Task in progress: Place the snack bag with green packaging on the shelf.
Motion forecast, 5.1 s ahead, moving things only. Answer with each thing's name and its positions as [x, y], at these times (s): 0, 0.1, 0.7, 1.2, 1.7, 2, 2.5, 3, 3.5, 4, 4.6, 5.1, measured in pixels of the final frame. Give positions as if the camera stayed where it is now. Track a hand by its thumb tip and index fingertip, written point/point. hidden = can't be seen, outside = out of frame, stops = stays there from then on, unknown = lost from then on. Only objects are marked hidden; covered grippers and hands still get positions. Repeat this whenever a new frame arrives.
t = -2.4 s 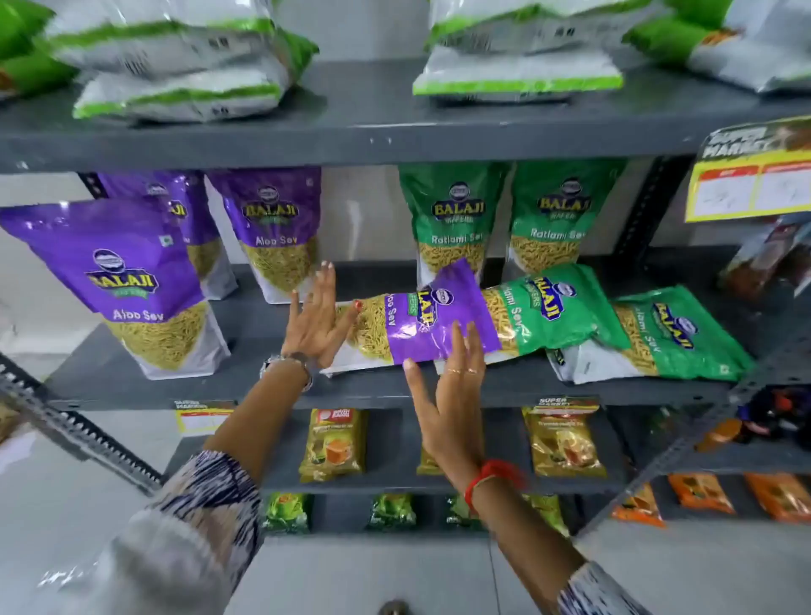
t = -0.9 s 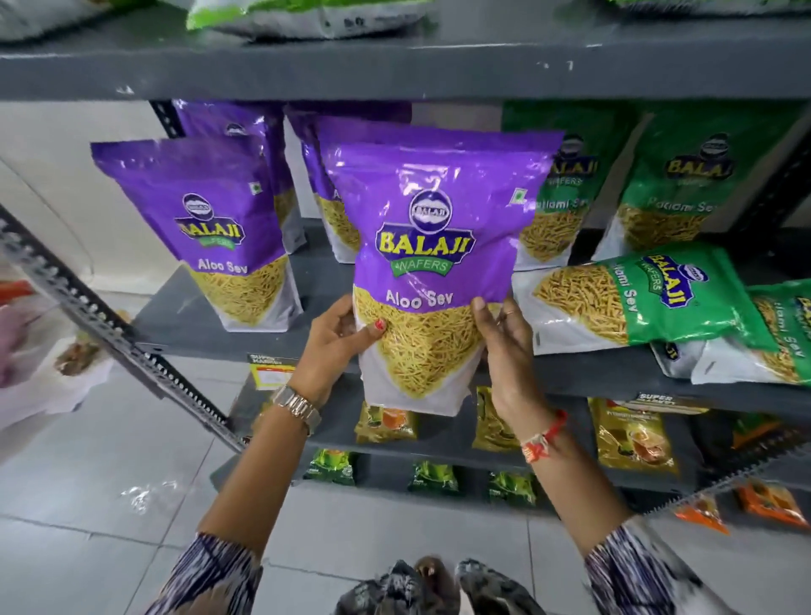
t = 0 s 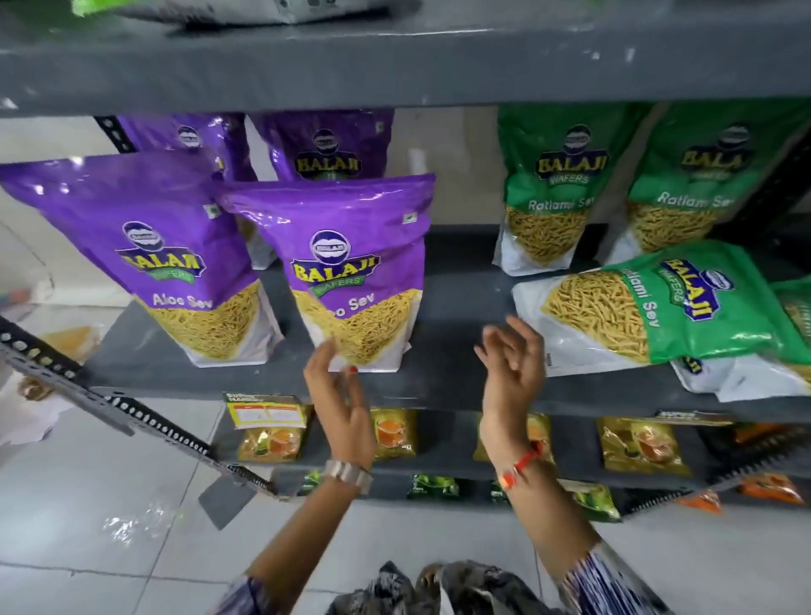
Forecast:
green Ratlami Sev snack bag: [646, 311] [646, 311] [635, 318] [667, 292] [607, 267] [583, 269] [616, 264] stops
green Ratlami Sev snack bag: [773, 349] [773, 349] [773, 349] [773, 349] [773, 349] [773, 349] [773, 349] [783, 343] [782, 344] [788, 321] [766, 277] [763, 271]
left hand: [352, 370]/[337, 339] [413, 371]/[415, 349] [607, 313]/[601, 297] [598, 395]/[582, 329] [571, 354]/[540, 299] [554, 351]/[522, 301] [677, 363]/[664, 335] outside/[764, 290] [793, 419]/[780, 379] [785, 423]/[729, 349] [760, 363]/[712, 299] [570, 341]/[487, 304]
right hand: [487, 333]/[506, 319] [541, 351]/[567, 352] [613, 363]/[629, 349] [711, 371]/[722, 334] [641, 324]/[650, 290] [625, 316]/[629, 286] [791, 365]/outside [798, 377]/[807, 386] outside outside [786, 357]/outside [771, 359]/[789, 317]

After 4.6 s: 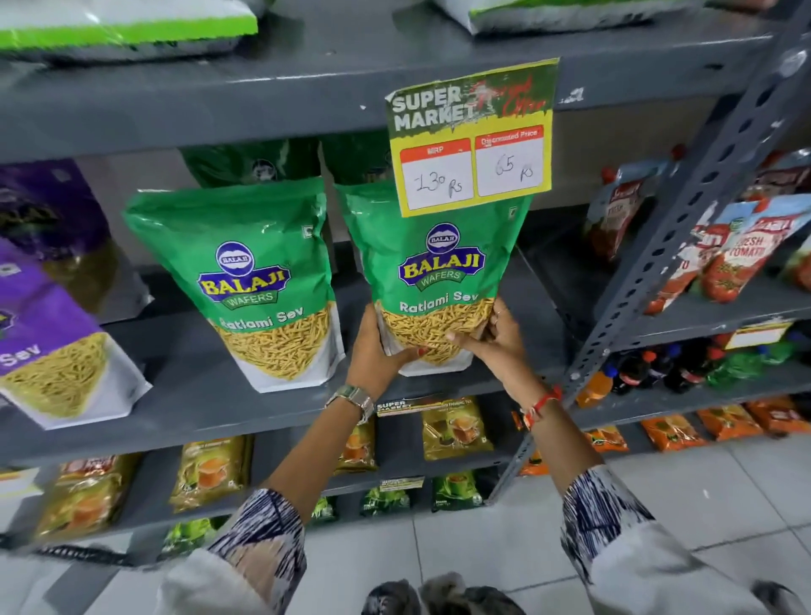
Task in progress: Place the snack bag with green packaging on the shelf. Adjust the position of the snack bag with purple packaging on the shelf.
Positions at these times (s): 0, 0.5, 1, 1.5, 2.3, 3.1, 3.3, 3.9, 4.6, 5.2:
purple Aloo Sev snack bag: [41, 340] [41, 340] [41, 340] [41, 340] [41, 340] [41, 340] [41, 340] [15, 316] outside outside
green Ratlami Sev snack bag: [437, 273] [438, 269] [419, 267] [411, 266] [386, 278] stops
left hand: [426, 347]/[391, 298] [269, 358]/[183, 336] [346, 345]/[278, 319] [389, 347]/[363, 318] [241, 351]/[194, 336] [147, 389]/[133, 373] [8, 404]/outside [20, 385]/outside outside outside
right hand: [449, 339]/[466, 303] [441, 342]/[464, 303] [425, 341]/[446, 302] [419, 338]/[439, 298] [301, 375]/[349, 328] [227, 406]/[250, 375] [101, 410]/[147, 361] [64, 379]/[112, 337] outside outside

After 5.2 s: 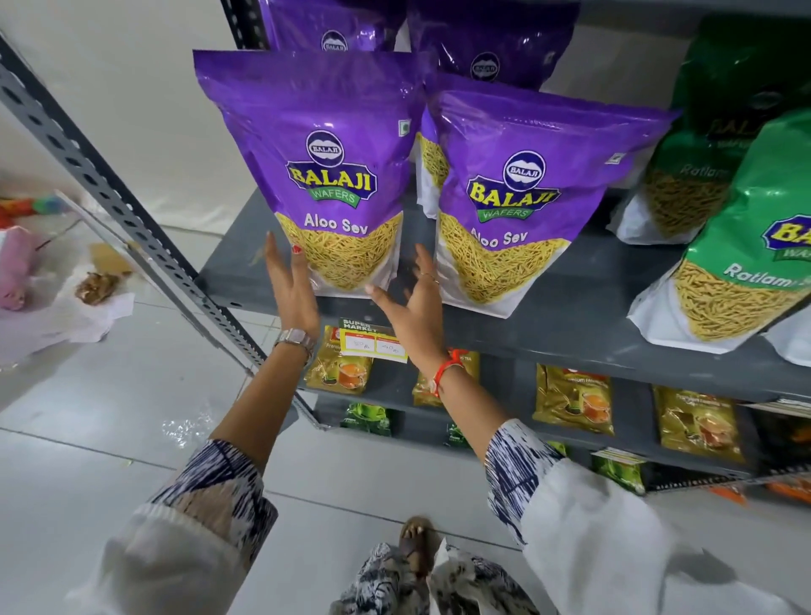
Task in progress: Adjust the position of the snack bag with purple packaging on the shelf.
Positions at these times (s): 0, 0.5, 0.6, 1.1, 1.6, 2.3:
left hand: [300, 247]/[274, 233] [512, 295]/[481, 236] [533, 288]/[495, 233] [461, 244]/[428, 228] [458, 254]/[433, 236] [486, 269]/[441, 240]
right hand: [366, 285]/[416, 247] [582, 320]/[626, 288] [612, 322]/[657, 287] [517, 298]/[562, 258] [503, 288]/[538, 253] [533, 298]/[586, 253]

